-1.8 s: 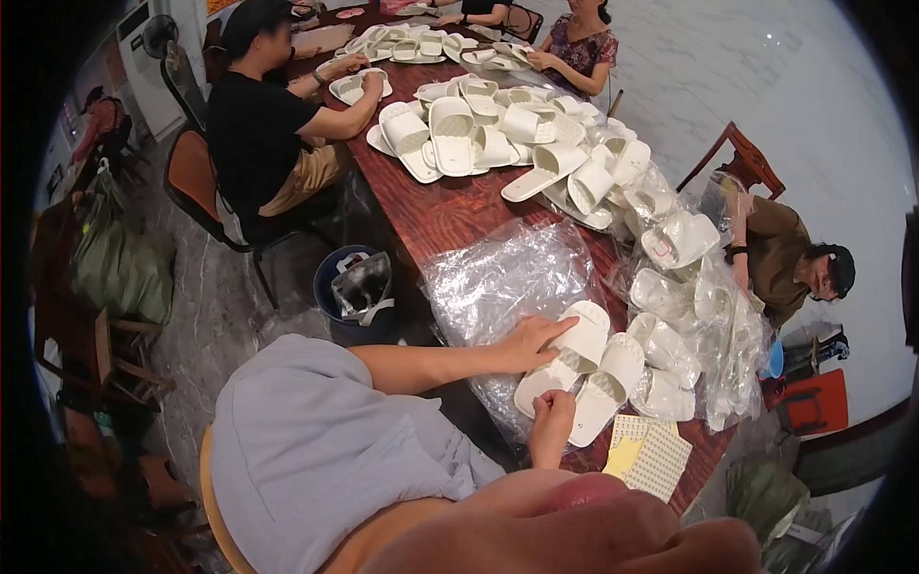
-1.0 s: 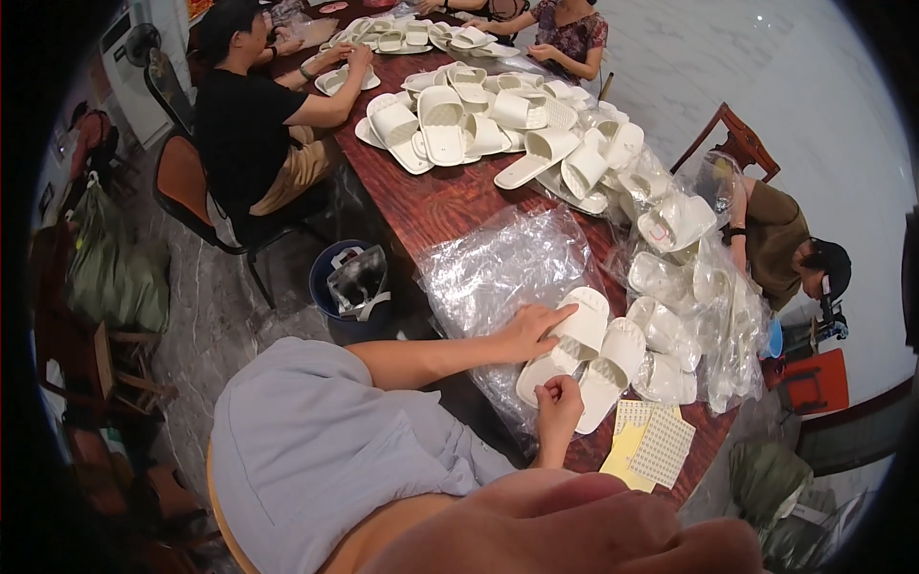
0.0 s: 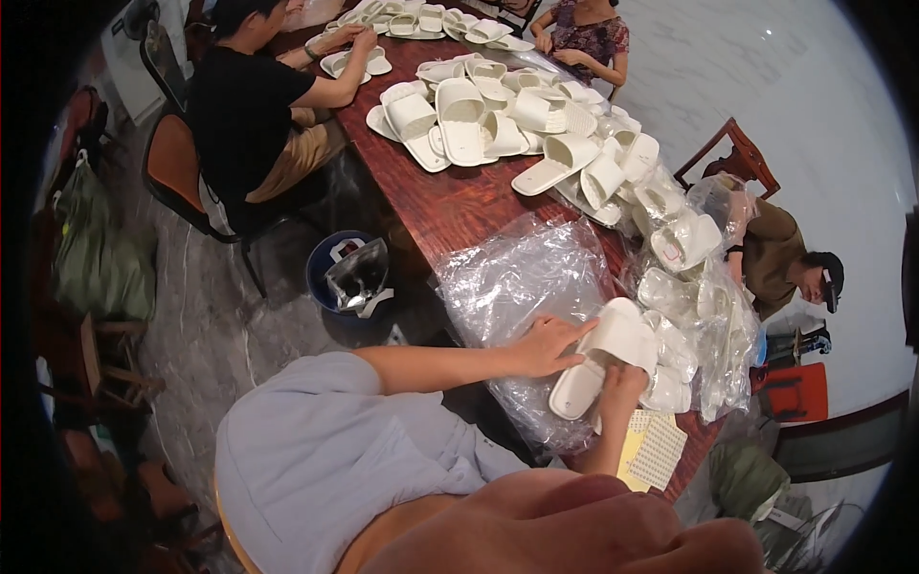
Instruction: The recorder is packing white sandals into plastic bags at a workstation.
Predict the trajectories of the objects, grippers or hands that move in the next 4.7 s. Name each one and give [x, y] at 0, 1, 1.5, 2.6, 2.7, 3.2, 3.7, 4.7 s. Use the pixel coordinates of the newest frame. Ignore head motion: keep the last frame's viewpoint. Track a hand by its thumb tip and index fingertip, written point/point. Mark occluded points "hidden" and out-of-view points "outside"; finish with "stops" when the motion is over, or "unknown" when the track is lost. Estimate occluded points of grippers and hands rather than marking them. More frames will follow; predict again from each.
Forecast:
pair of white sandals: hidden hidden [722, 361] [717, 366] [684, 371] [552, 339] [557, 345] [540, 350]
clear plastic bag: hidden hidden [723, 365] [720, 374] [684, 379] [557, 347] [558, 349] [560, 363]
left hand: [581, 364]/[597, 321] [569, 394]/[590, 368] [562, 385]/[588, 360] [566, 421]/[603, 395] [567, 416]/[601, 389] [565, 421]/[594, 397] [530, 483]/[572, 487] [537, 280]/[546, 273]
right hand: [610, 370]/[618, 369] [521, 241]/[512, 217] [658, 376]/[687, 354] [761, 364]/[757, 378] [729, 359]/[730, 373] [643, 345]/[640, 341] [621, 373]/[636, 351] [646, 402]/[632, 394]

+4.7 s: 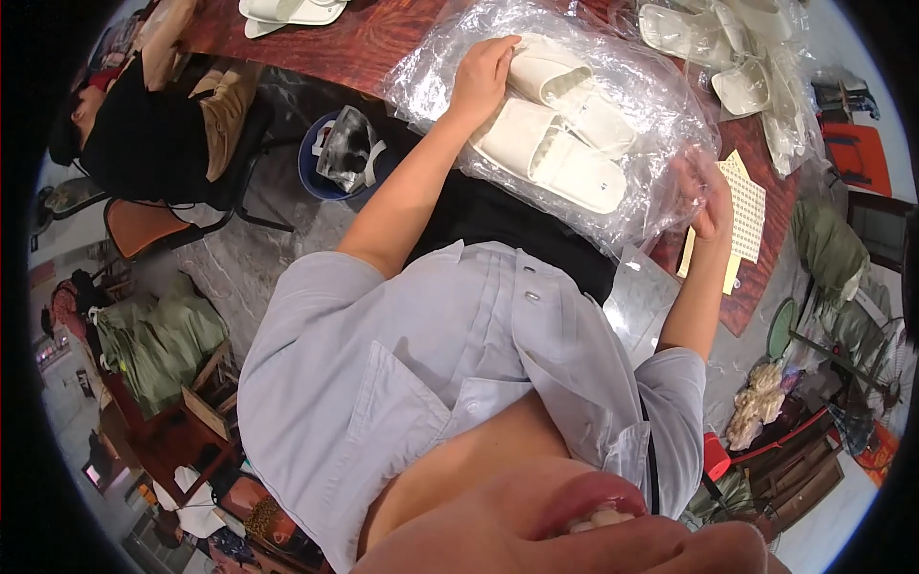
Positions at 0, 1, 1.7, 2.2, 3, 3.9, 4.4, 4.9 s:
pair of white sandals: [557, 125] [570, 121] [592, 130] [632, 138] [636, 147] [532, 246] [639, 105] [629, 125]
clear plastic bag: [577, 132] [569, 126] [589, 128] [580, 121] [579, 134] [559, 104] [536, 119] [536, 119]
left hand: [511, 53]/[519, 41] [508, 56]/[514, 42] [515, 69]/[525, 45] [523, 69]/[529, 46] [611, 140]/[616, 97] [611, 146]/[621, 105] [597, 116]/[600, 83] [570, 82]/[570, 62]
right hand: [705, 155]/[685, 148] [577, 132]/[568, 109] [587, 158]/[587, 146] [629, 154]/[622, 128] [634, 156]/[631, 133] [579, 267]/[574, 241] [639, 108]/[641, 107] [664, 151]/[661, 131]

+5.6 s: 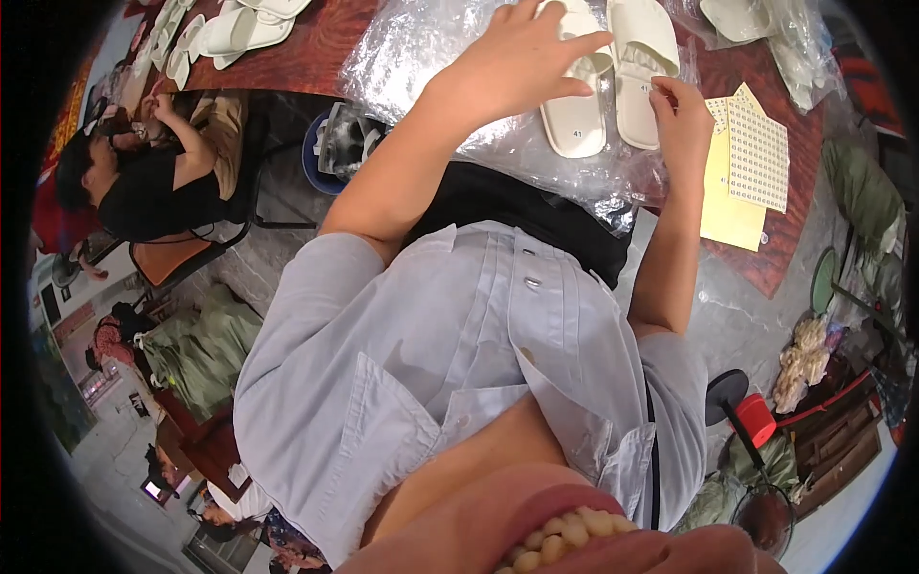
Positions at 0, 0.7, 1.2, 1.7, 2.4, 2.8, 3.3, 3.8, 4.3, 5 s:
pair of white sandals: [609, 72] [601, 74] [604, 73] [603, 73] [601, 73] [603, 69] [620, 13] [390, 40] hidden hidden
left hand: [578, 85]/[606, 31] [623, 63]/[639, 18] [623, 62]/[640, 20] unknown
right hand: [653, 94]/[654, 82] [652, 97]/[655, 94] [648, 91]/[652, 86] [645, 130]/[653, 124] [644, 132]/[656, 121] [627, 164]/[655, 128] [623, 162]/[664, 120] [628, 163]/[666, 120] [626, 167]/[665, 127] [662, 151]/[681, 113]

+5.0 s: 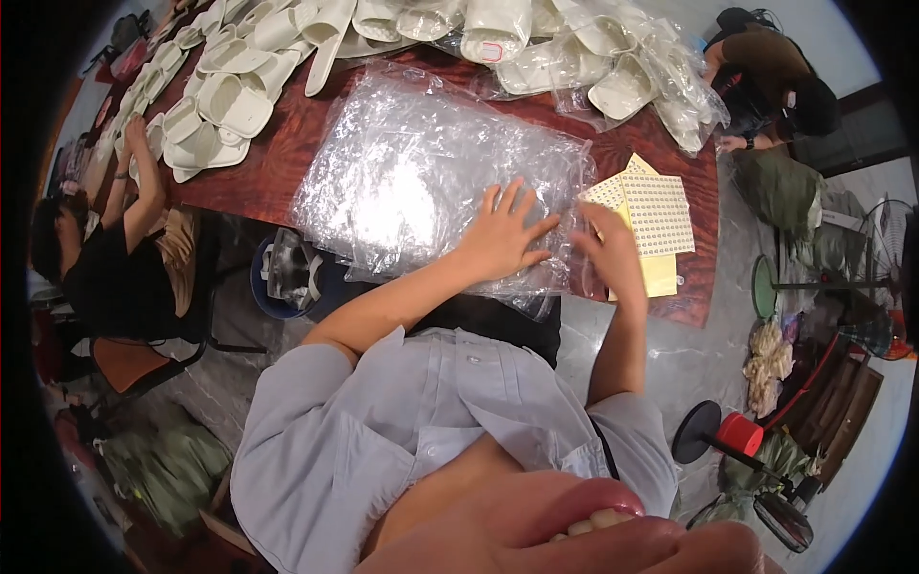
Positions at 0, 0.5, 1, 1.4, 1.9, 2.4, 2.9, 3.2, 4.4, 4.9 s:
pair of white sandals: [686, 103] [686, 103] [690, 98] [592, 102] [460, 219] [466, 208] [477, 194] [452, 181] [519, 196] [493, 191]
clear plastic bag: [692, 106] [674, 80] [709, 88] [686, 97] [475, 222] [492, 207] [470, 212] [453, 195] [495, 205] [484, 199]
left hand: [546, 256]/[559, 218] [546, 258]/[559, 221] [549, 257]/[562, 220] [557, 248]/[570, 214] [567, 244]/[574, 217] [564, 259]/[573, 230] [558, 256]/[564, 234] [528, 242]/[555, 242] [443, 131]/[448, 117] [446, 137]/[454, 114]
right hand: [573, 240]/[585, 201] [675, 76]/[682, 84] [757, 40]/[747, 32] [797, 56]/[758, 19] [624, 153]/[613, 145] [659, 139]/[637, 118] [508, 209]/[480, 196] [473, 194]/[470, 187] [545, 217]/[538, 204] [491, 199]/[490, 193]

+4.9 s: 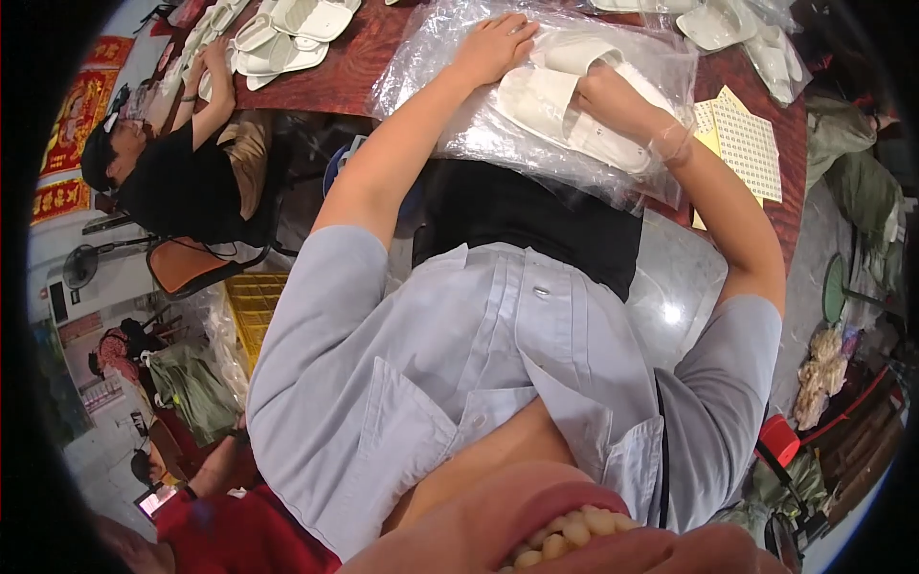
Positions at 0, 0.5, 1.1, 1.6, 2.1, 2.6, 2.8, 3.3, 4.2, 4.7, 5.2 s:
pair of white sandals: [577, 103] [679, 151] [705, 163] [628, 174] [632, 90] [626, 105] [623, 102] [619, 94] stops
clear plastic bag: [567, 103] [579, 116] [549, 99] [531, 85] [511, 100] stops
left hand: [530, 47]/[538, 27] [531, 47]/[535, 28] [629, 160]/[644, 121] [630, 128]/[642, 110] [572, 72]/[572, 51] [575, 98]/[575, 47] [569, 85]/[599, 45] [606, 133]/[637, 112] [597, 157]/[619, 135] unknown
right hand: [575, 106]/[574, 102] [674, 144]/[672, 134] [701, 161]/[705, 158] [657, 158]/[657, 128] [629, 88]/[637, 84] [667, 136]/[667, 121] [661, 138]/[662, 125] [712, 171]/[717, 160] [717, 181]/[721, 179] stops

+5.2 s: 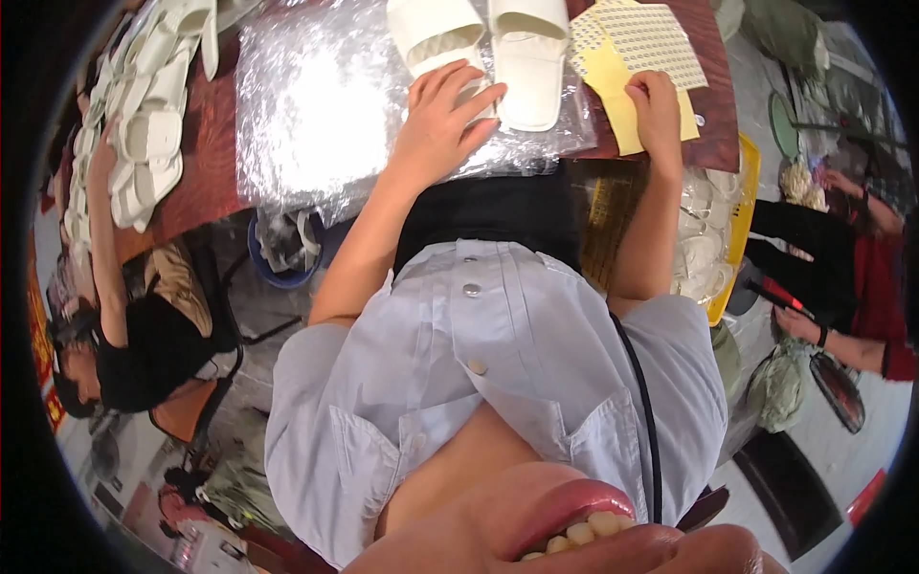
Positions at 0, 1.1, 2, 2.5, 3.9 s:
pair of white sandals: [484, 55] [496, 61] [487, 23] outside hidden
left hand: [492, 123]/[505, 90] [499, 121]/[513, 92] [512, 122]/[526, 84] [534, 113]/[539, 76] [507, 132]/[526, 91]
right hand: [632, 90]/[635, 86] [544, 95]/[552, 85] [499, 35]/[496, 20] outside [514, 56]/[491, 23]

